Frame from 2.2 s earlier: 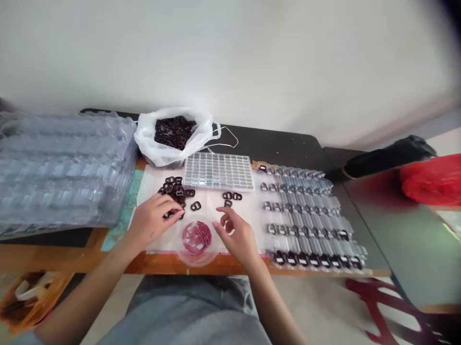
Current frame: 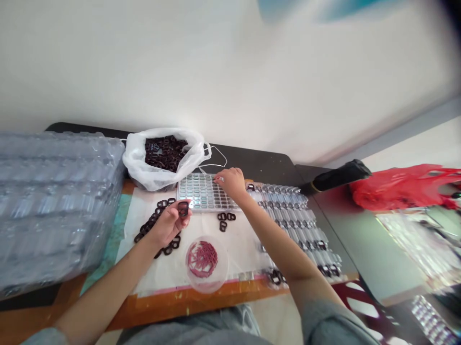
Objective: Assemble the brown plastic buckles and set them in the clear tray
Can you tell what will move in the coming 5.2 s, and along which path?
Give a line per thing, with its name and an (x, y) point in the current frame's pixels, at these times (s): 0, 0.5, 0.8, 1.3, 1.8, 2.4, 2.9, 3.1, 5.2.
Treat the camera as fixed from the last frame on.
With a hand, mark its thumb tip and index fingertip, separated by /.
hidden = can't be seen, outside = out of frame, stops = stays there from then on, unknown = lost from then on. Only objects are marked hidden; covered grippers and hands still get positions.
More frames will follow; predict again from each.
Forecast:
brown plastic buckle: (183, 208) (189, 212) (191, 214) (192, 214) (189, 209) (190, 211) (196, 219) (197, 219) hidden
left hand: (176, 211)/(189, 202) (183, 212)/(194, 210) (186, 214)/(193, 215) (187, 215)/(193, 216) (187, 212)/(193, 204) (186, 214)/(191, 203) (191, 219)/(197, 210) (191, 220)/(196, 209) unknown
right hand: (216, 179)/(215, 179) (198, 205)/(196, 206) (193, 208)/(191, 211) (196, 209)/(191, 211) (198, 223)/(187, 212) (196, 267)/(195, 266) (199, 263)/(200, 263) (200, 266)/(202, 265) (268, 191)/(259, 191)

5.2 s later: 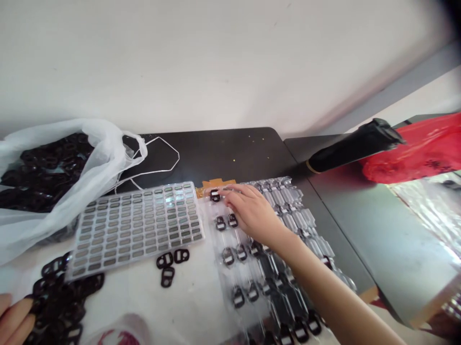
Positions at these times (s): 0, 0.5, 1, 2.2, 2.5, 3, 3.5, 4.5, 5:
brown plastic buckle: hidden (47, 314) outside outside outside outside outside outside (176, 259)
right hand: (232, 204)/(220, 203) (234, 236)/(227, 242) unknown

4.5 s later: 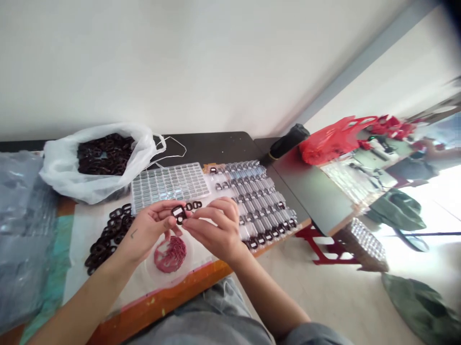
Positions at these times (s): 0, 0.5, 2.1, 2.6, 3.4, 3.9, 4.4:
brown plastic buckle: (178, 214) (203, 190) (220, 170) stops
left hand: (179, 217)/(183, 205) (162, 193)/(165, 180) (206, 250)/(211, 231) (241, 247)/(227, 236) (130, 253)/(132, 247) (143, 230)/(140, 230) unknown
right hand: (186, 223)/(184, 225) (211, 195)/(206, 196) (319, 231)/(321, 224) (310, 225)/(311, 220) (253, 248)/(250, 240) (198, 255)/(184, 260) (186, 257)/(170, 263)

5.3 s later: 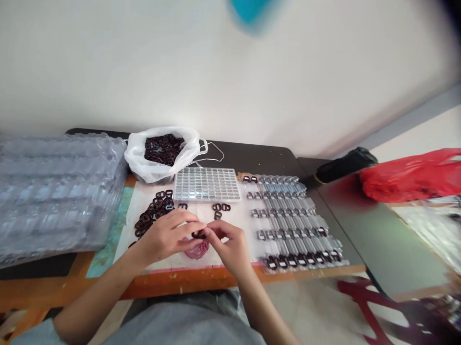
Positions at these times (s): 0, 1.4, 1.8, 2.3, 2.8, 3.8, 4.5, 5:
brown plastic buckle: (198, 234) (181, 196) (184, 199) (188, 201) (182, 196) (186, 197) (189, 201) (191, 206)
left hand: (198, 239)/(207, 227) (178, 194)/(184, 194) (179, 197)/(187, 199) (184, 198)/(190, 196) (181, 196)/(185, 192) (185, 198)/(187, 193) (185, 201)/(191, 196) (186, 207)/(194, 201)
right hand: (204, 227)/(202, 233) (204, 171)/(201, 172) (191, 195)/(187, 197) (190, 195)/(188, 198) (195, 206)/(181, 198) (191, 244)/(187, 243) (198, 226)/(193, 219) (197, 205)/(198, 197)

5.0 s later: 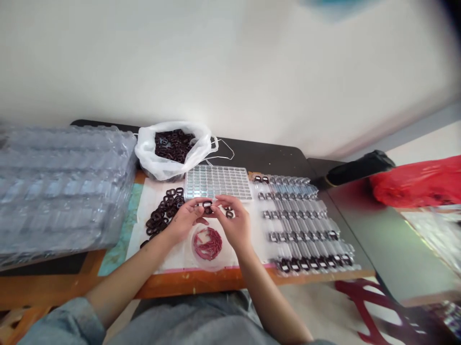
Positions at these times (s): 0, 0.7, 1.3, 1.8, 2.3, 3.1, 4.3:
brown plastic buckle: (207, 207) (210, 209) (211, 210) (210, 211) (210, 210) (208, 208) (273, 184)
left hand: (204, 208)/(210, 201) (207, 209)/(213, 201) (208, 210)/(213, 202) (208, 211)/(214, 203) (209, 211)/(214, 203) (205, 207)/(210, 201) (198, 197)/(202, 197)
right hand: (214, 206)/(215, 198) (217, 208)/(212, 194) (217, 207)/(210, 198) (215, 211)/(210, 199) (214, 211)/(210, 198) (220, 218)/(214, 207) (277, 190)/(274, 191)

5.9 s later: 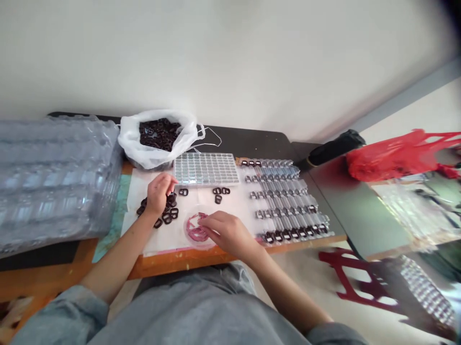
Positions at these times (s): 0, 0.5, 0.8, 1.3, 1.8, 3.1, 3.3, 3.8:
brown plastic buckle: (184, 192) (183, 193) (196, 197) (199, 199) (190, 186) (187, 185) (188, 186) (184, 183)
left hand: (173, 178)/(178, 186) (184, 196)/(182, 202) (192, 204)/(197, 204) (193, 197)/(198, 189) (188, 184)/(193, 182) (187, 180)/(187, 185) (186, 182)/(187, 185) (186, 179)/(185, 180)
right hand: (205, 226)/(200, 225) (219, 217)/(212, 216) (204, 202)/(201, 197) (200, 196)/(199, 196) (201, 164)/(199, 163) (190, 182)/(187, 184) (189, 181)/(186, 184) (198, 188)/(182, 183)

